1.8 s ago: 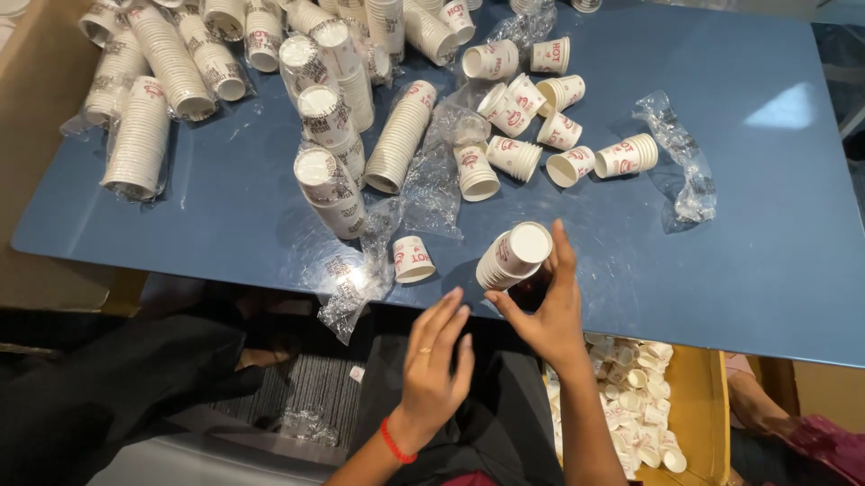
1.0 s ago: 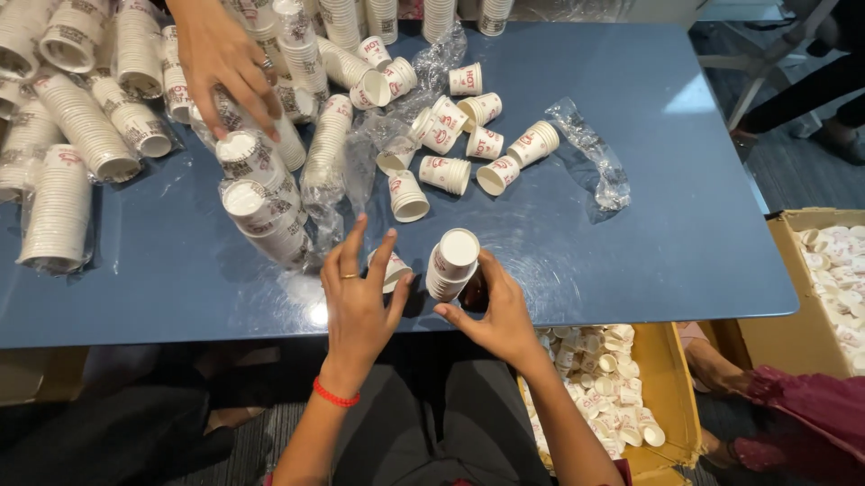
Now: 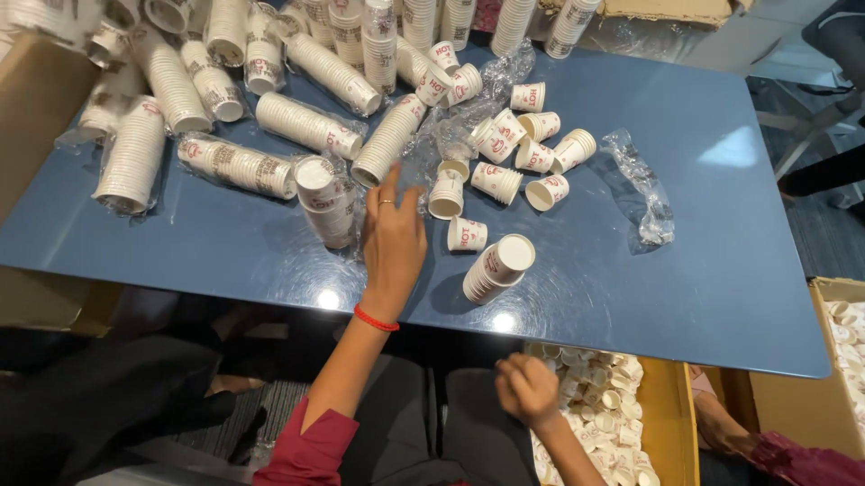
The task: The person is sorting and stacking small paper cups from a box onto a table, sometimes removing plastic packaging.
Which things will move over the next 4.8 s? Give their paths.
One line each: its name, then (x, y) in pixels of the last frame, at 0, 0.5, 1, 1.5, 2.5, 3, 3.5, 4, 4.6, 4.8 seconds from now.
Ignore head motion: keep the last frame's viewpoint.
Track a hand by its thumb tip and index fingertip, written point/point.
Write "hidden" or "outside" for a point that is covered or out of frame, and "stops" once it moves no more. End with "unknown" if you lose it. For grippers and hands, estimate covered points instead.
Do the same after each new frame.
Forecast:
tall stack of paper cups: (497, 269) (497, 269) (497, 269) (497, 269) (497, 269) (497, 269) (497, 269) (503, 280) (530, 307) (526, 317)
clear plastic sleeve: (418, 169) (413, 181) (463, 299) (515, 380) (604, 351) (611, 364) (642, 268) (549, 255) (558, 290) (542, 297)
left hand: (416, 215)/(420, 191) (403, 209)/(398, 201) (492, 382)/(493, 375) (457, 395)/(467, 383) (501, 365)/(499, 340) (487, 344)/(477, 335) (497, 285)/(501, 253) (466, 298)/(478, 270) (497, 346)/(483, 319) (496, 360)/(480, 346)
right hand: (506, 370)/(505, 364) (507, 309)/(506, 297) (495, 395)/(492, 355) (530, 396)/(521, 371) (569, 351)/(546, 322) (555, 340)/(556, 324) (569, 288)/(594, 264) (521, 296)/(523, 288) (524, 350)/(531, 326) (517, 375)/(532, 345)

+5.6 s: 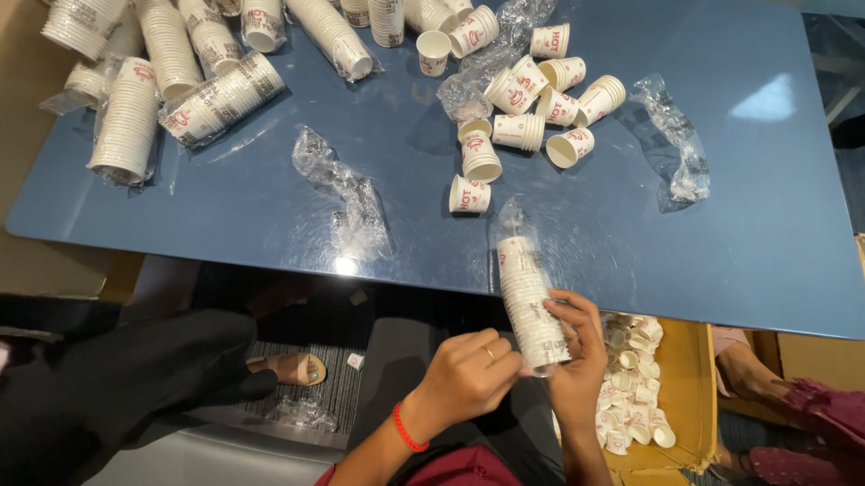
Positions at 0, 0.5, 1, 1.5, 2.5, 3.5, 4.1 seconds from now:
tall stack of paper cups: (531, 302) (531, 287) (514, 294) (526, 286) (426, 216) (318, 73) (318, 73)
clear plastic sleeve: (528, 286) (536, 305) (542, 301) (526, 285) (428, 216) (318, 73) (318, 73)
clear plastic sleeve: (345, 192) (345, 192) (345, 192) (345, 192) (324, 173) (368, 167) (368, 167)
white paper cup: (469, 196) (469, 196) (469, 196) (469, 196) (469, 196) (484, 217) (555, 209)
stack of nested paper cups: (480, 157) (480, 157) (480, 157) (480, 157) (480, 157) (480, 157) (514, 179)
left hand: (528, 373)/(508, 371) (552, 419)/(517, 410) (534, 316)/(534, 298) (540, 305)/(540, 299) (371, 232)/(355, 209) (459, 219)/(458, 185) (498, 204)/(505, 188)
right hand: (516, 355)/(539, 304) (545, 320)/(570, 317) (580, 323)/(586, 301) (521, 311)/(527, 298) (426, 246)/(432, 194) (469, 238)/(484, 195) (538, 215)/(562, 193)

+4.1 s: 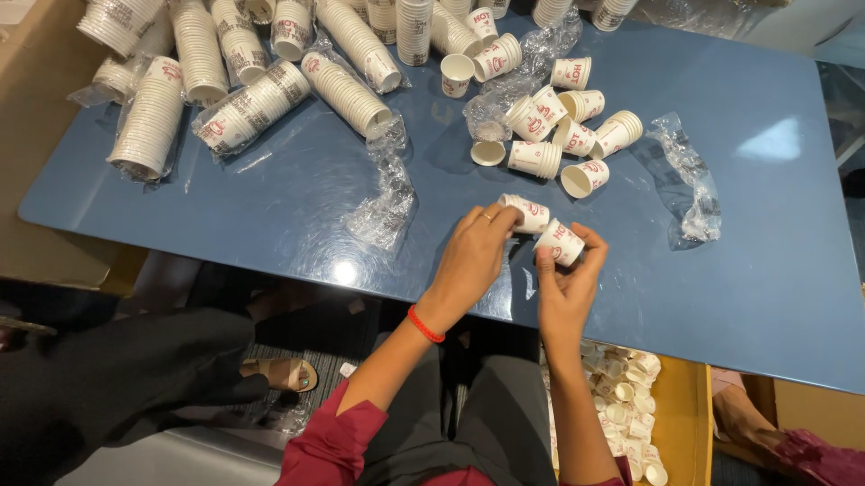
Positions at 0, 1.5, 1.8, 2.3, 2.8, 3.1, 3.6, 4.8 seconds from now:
stack of nested paper cups: (524, 213) (511, 248) (511, 248) (511, 248) (511, 248) (512, 251) (514, 255) (502, 266)
short stack of paper cups: (535, 158) (538, 157) (540, 158) (523, 204) (518, 215) stops
short stack of paper cups: (616, 134) (616, 134) (616, 134) (616, 134) (616, 134) (616, 134) (616, 134) (666, 292)
white paper cup: (585, 178) (585, 178) (571, 175) (558, 215) (585, 255) stops
white paper cup: (574, 138) hidden hidden (543, 179) (557, 195) stops
short stack of paper cups: (581, 105) hidden hidden (554, 145) (607, 208) stops
white paper cup: (570, 73) (570, 73) (556, 64) (570, 106) (616, 186) (618, 192) (596, 194) (665, 272)
white paper cup: (542, 113) (543, 105) (539, 103) (532, 148) (531, 165) stops
white paper cup: (520, 116) (522, 112) (517, 119) (505, 168) (494, 176) stops
white paper cup: (488, 150) hidden hidden hidden (453, 226) (517, 244) hidden hidden
long crumpled plastic sleeve: (495, 107) (495, 107) (463, 101) (459, 133) (471, 133) stops
left hand: (506, 235)/(514, 220) (548, 166)/(543, 105) (544, 171)/(538, 121) (505, 222)/(523, 168) (478, 245)/(475, 198) (528, 255)/(526, 224) (526, 277)/(517, 221) (490, 229)/(522, 203)
right hand: (543, 248)/(567, 230) (545, 116)/(560, 79) (537, 111)/(553, 84) (551, 161)/(565, 129) (610, 184)/(631, 183) (638, 190)/(646, 176) (601, 208)/(615, 187) (640, 293)/(675, 272)

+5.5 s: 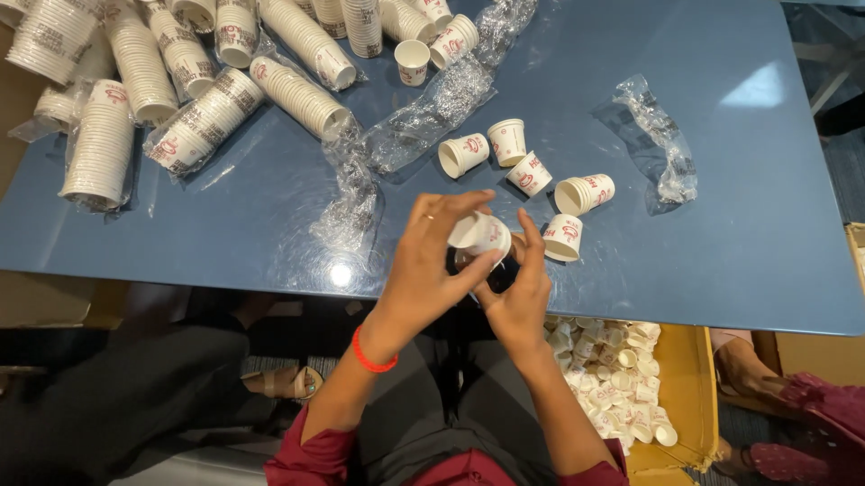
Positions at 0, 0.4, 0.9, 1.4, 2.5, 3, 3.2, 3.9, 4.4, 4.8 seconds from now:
clear plastic sleeve: (349, 196) (349, 196) (349, 196) (349, 196) (349, 196) (349, 196) (349, 196) (334, 182) (390, 273) (467, 325)
stack of nested paper cups: (487, 253) (491, 252) (505, 264) (505, 264) (493, 247) (502, 254) (499, 261) (485, 260) stops
white paper cup: (562, 238) (563, 238) (562, 257) (564, 272) (538, 247) (575, 248) (498, 256) hidden hidden hidden
white paper cup: (464, 154) (464, 154) (473, 159) (494, 212) (476, 238) hidden hidden hidden hidden hidden
left hand: (491, 255)/(481, 191) (505, 284)/(489, 224) (476, 195)/(486, 157) (504, 230)/(484, 186) (510, 264)/(460, 208) (535, 266)/(511, 223) (533, 272)/(512, 237) (371, 243)/(343, 203) (393, 330)/(389, 323) (440, 363)/(434, 354)
right hand: (465, 268)/(521, 212) (539, 269)/(547, 238) (539, 264)/(552, 227) (551, 267)/(571, 258) (518, 246)/(512, 231) (581, 251)/(596, 219) (507, 266)/(521, 239) (465, 281)/(543, 224) (475, 352)/(489, 319) (469, 344)/(486, 295)

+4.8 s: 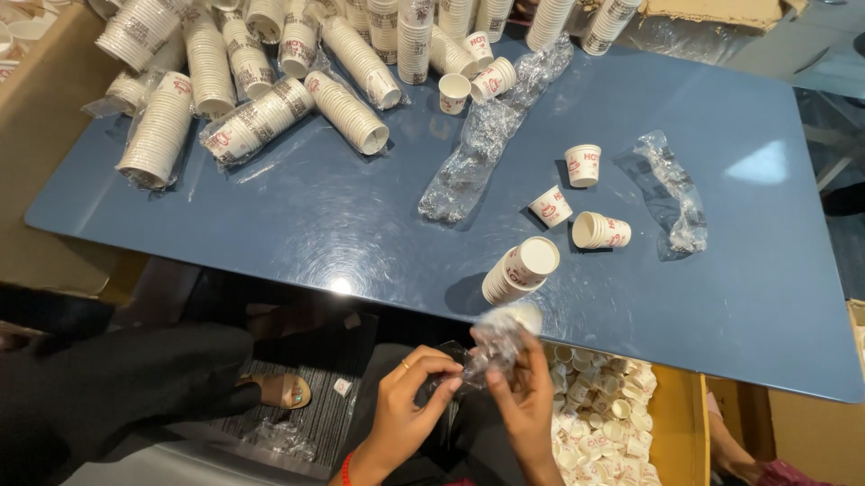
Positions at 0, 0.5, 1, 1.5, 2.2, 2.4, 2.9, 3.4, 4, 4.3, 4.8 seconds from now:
clear plastic sleeve: (495, 344) (475, 323) (485, 317) (504, 350) (455, 384) (465, 362) (454, 346) (460, 386) (539, 374) (616, 374) (619, 257)
left hand: (460, 381)/(455, 371) (468, 379)/(460, 358) (468, 377)/(471, 368) (449, 372)/(475, 369) (463, 374)/(457, 366) (455, 360)/(456, 348) (457, 359)/(449, 322) (467, 352)/(461, 338) (466, 371)/(465, 361) (498, 339)/(491, 328) (495, 281)/(510, 252)
right hand: (488, 367)/(507, 323) (502, 379)/(498, 356) (522, 367)/(512, 342) (505, 379)/(513, 347) (515, 367)/(512, 378) (529, 353)/(524, 362) (535, 346)/(537, 342) (514, 373)/(527, 346) (545, 387)/(528, 353) (586, 350)/(586, 324) (551, 282)/(572, 262)

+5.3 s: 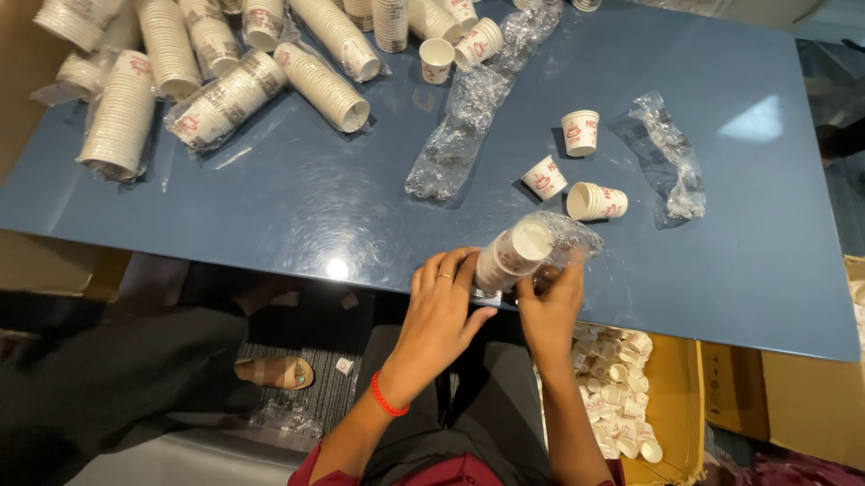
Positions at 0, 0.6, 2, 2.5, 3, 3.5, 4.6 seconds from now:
clear plastic sleeve: (543, 246) (480, 238) (548, 319) (534, 294) (496, 319) (549, 251) (256, 102)
stack of nested paper cups: (512, 257) (484, 248) (521, 309) (534, 294) (496, 319) (549, 251) (256, 102)
short stack of paper cups: (596, 203) (596, 203) (596, 203) (596, 203) (596, 203) (596, 203) (574, 218)
left hand: (488, 300)/(478, 252) (489, 314)/(468, 290) (531, 324)/(534, 318) (543, 332)/(543, 317) (468, 290)/(467, 279) (535, 291)/(514, 222) (420, 215)/(374, 183)
right hand: (520, 270)/(557, 242) (502, 312)/(516, 272) (562, 334)/(566, 316) (512, 352)/(538, 314) (498, 362)/(553, 335) (525, 284)/(600, 237) (566, 234)/(594, 201)

